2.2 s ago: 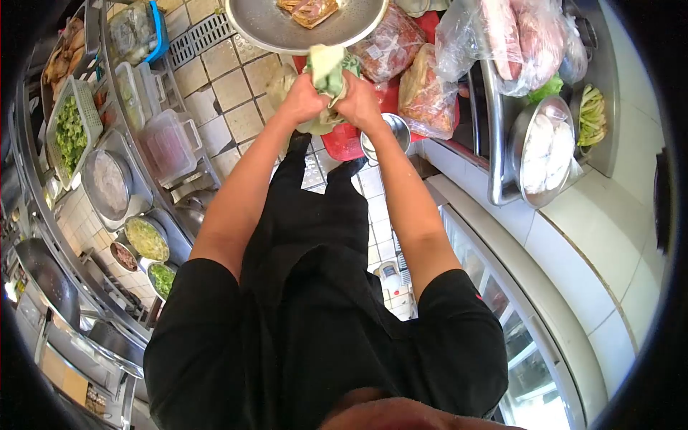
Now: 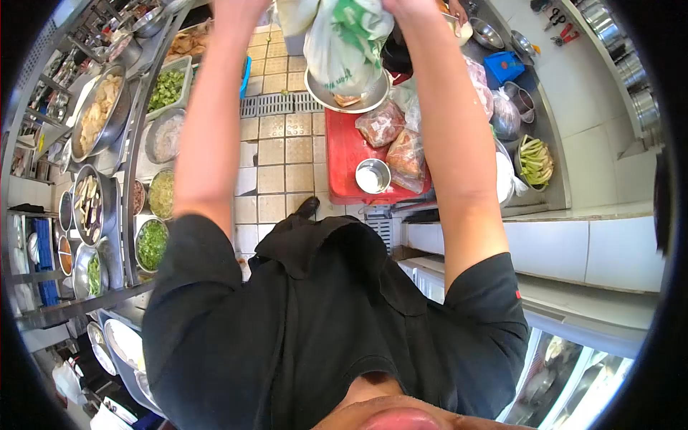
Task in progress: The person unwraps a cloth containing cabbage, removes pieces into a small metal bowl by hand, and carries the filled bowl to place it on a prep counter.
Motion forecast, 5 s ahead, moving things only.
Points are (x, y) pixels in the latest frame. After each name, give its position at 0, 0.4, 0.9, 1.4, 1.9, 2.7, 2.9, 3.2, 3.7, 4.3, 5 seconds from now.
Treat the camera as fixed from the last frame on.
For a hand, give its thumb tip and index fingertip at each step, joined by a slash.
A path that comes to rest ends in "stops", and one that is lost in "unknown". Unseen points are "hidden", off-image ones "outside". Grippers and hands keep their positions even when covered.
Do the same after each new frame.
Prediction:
white cloth sack with green print: (342, 41) (258, 52) (197, 74) (216, 63) (225, 75) (279, 81) (271, 80) (251, 75) (243, 74) (269, 72) (307, 58)
left hand: outside (302, 101)/(286, 54) (218, 60)/(226, 43) (231, 64)/(239, 55) (270, 85)/(285, 66) (293, 59)/(302, 70) (279, 54)/(291, 64) (267, 59)/(291, 57) (263, 44)/(281, 49) (296, 65)/(313, 62) (323, 33)/(326, 11)
right hand: outside outside (134, 36)/(155, 8) (228, 26)/(224, 22) (218, 38)/(220, 37) (331, 84)/(318, 79) (320, 92)/(316, 78) (287, 101)/(294, 76) (279, 73)/(284, 66) (270, 126)/(294, 83) (273, 87)/(268, 75)

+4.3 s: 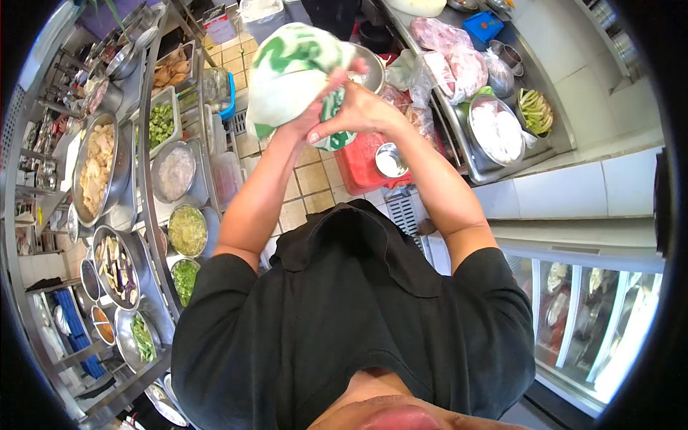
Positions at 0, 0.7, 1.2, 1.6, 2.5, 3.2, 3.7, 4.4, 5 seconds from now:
white cloth sack with green print: (301, 81) (341, 60) (321, 67) (321, 82) (316, 70) (323, 53) (323, 66) (312, 67) (343, 70)
left hand: (336, 70)/(349, 64) (349, 32)/(344, 9) (327, 64)/(329, 65) (318, 148)/(280, 110) (262, 80)/(320, 81) (259, 82)/(313, 61) (306, 110)/(273, 64) (243, 64)/(301, 52) (332, 120)/(295, 63)
right hand: (316, 137)/(322, 87) (318, 97)/(304, 84) (307, 79)/(304, 88) (316, 51)/(310, 60) (313, 83)/(283, 68) (293, 71)/(286, 38) (316, 42)/(300, 41) (288, 72)/(290, 49) (334, 30)/(328, 44)

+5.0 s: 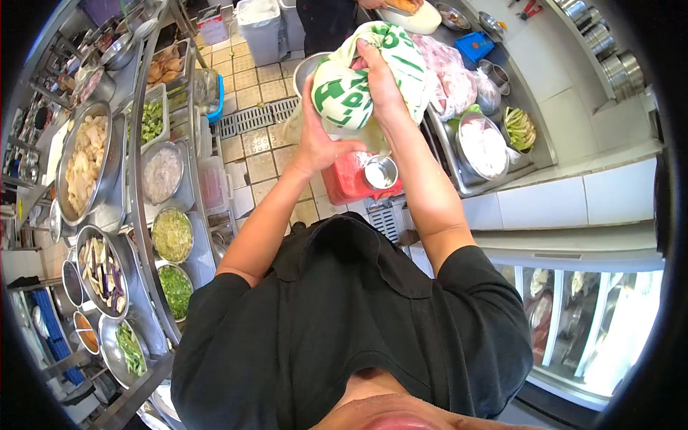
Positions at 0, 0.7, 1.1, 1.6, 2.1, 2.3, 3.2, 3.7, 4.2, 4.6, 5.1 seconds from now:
white cloth sack with green print: (363, 84) (384, 74) (402, 82) (409, 79) (435, 84) (447, 89) (408, 116) (454, 130) (468, 122) (434, 125) (376, 117)
left hand: (354, 131)/(315, 71) (362, 114)/(340, 69) (355, 110)/(354, 78) (330, 69)/(384, 88) (346, 71)/(371, 53) (356, 69)/(394, 66) (368, 106)/(391, 130) (405, 145)/(390, 99) (392, 104)/(406, 80) (357, 86)/(390, 89) (314, 95)/(353, 93)
right hand: (358, 44)/(349, 56) (387, 45)/(373, 48) (450, 52)/(425, 43) (443, 37)/(412, 51) (445, 44)/(416, 47) (444, 54)/(415, 61) (409, 91)/(387, 99) (482, 85)/(464, 114) (463, 85)/(455, 92) (427, 82)/(405, 90) (362, 73)/(357, 78)

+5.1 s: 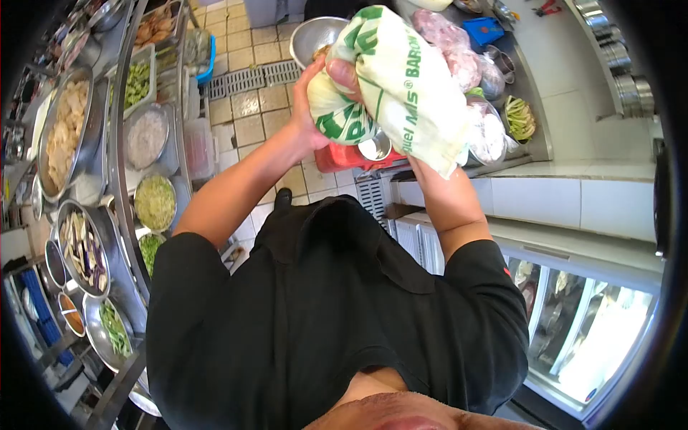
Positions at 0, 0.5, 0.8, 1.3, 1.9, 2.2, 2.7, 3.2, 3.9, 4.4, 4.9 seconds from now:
white cloth sack with green print: (389, 88) (358, 91) (355, 88) (354, 72) (355, 63) (370, 64) (389, 62) (383, 50) (349, 47) (328, 72) (330, 85)
left hand: (319, 57)/(362, 59) (301, 54)/(341, 59) (303, 44)/(342, 53) (313, 32)/(343, 37) (321, 39)/(330, 52) (339, 40)/(361, 55) (333, 66)/(307, 34) (288, 21)/(315, 8) (276, 22)/(299, 9) (256, 53)/(279, 43) (266, 67)/(288, 61)
right hand: (384, 37)/(375, 42) (346, 35)/(337, 41) (329, 21)/(322, 28) (331, 7)/(321, 15) outside/(323, 6) (383, 3)/(363, 6) (396, 14)/(375, 12) (413, 20)/(389, 17) (388, 14)/(364, 16) (342, 33)/(320, 40) (340, 51)/(318, 59)

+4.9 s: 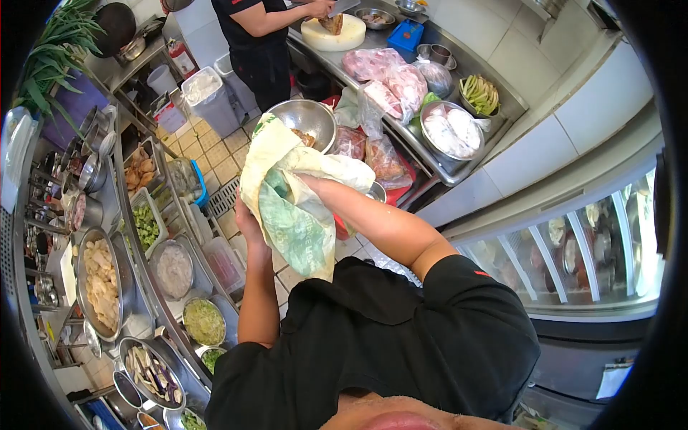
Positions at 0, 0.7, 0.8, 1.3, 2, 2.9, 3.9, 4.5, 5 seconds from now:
white cloth sack with green print: (290, 185) (294, 187) (295, 188) (298, 186) (299, 185) (301, 181) (290, 182) (276, 179) (275, 177)
left hand: (238, 192)/(251, 179) (243, 193)/(258, 180) (244, 194)/(258, 181) (248, 193)/(264, 181) (248, 189)/(262, 177) (253, 189)/(264, 176) (257, 169)/(282, 160) (246, 158)/(268, 149) (242, 156)/(263, 146)
right hand: (281, 157)/(270, 170) (285, 160)/(272, 174) (285, 160)/(272, 174) (289, 159)/(275, 173) (291, 154)/(274, 169) (294, 151)/(274, 166) (292, 157)/(280, 165) (274, 144)/(263, 154) (274, 146)/(262, 157)

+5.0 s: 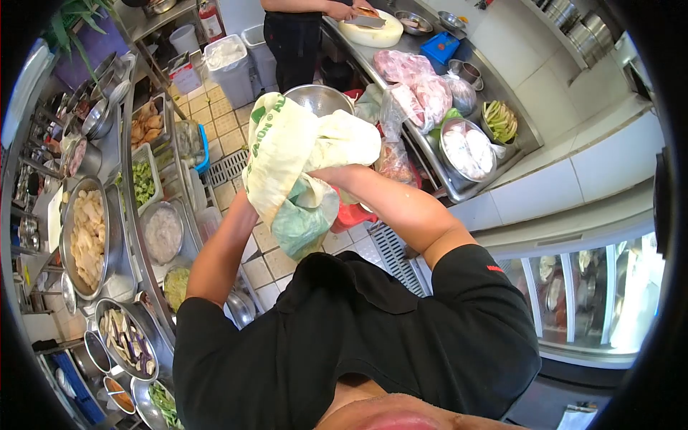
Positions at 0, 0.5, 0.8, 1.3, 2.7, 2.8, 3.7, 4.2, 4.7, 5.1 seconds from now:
white cloth sack with green print: (299, 159) (317, 109) (306, 122) (304, 122) (294, 134) (302, 130) (284, 123) (287, 119) (293, 111) (281, 127)
left hand: (270, 130)/(291, 124) (275, 130)/(252, 95) (290, 132)/(253, 101) (256, 135)/(252, 117) (259, 147)/(245, 128) (277, 183)/(232, 149) (241, 158)/(249, 125) (224, 137)/(248, 118) (279, 140)/(239, 103) (234, 131)/(242, 119)
right hand: (306, 127)/(289, 136) (333, 60)/(309, 61) (323, 74)/(299, 77) (294, 93)/(282, 92) (317, 71)/(301, 85) (329, 63)/(316, 79) (273, 87)/(283, 111) (261, 77)/(255, 95) (264, 77)/(249, 86) (257, 123)/(254, 100)

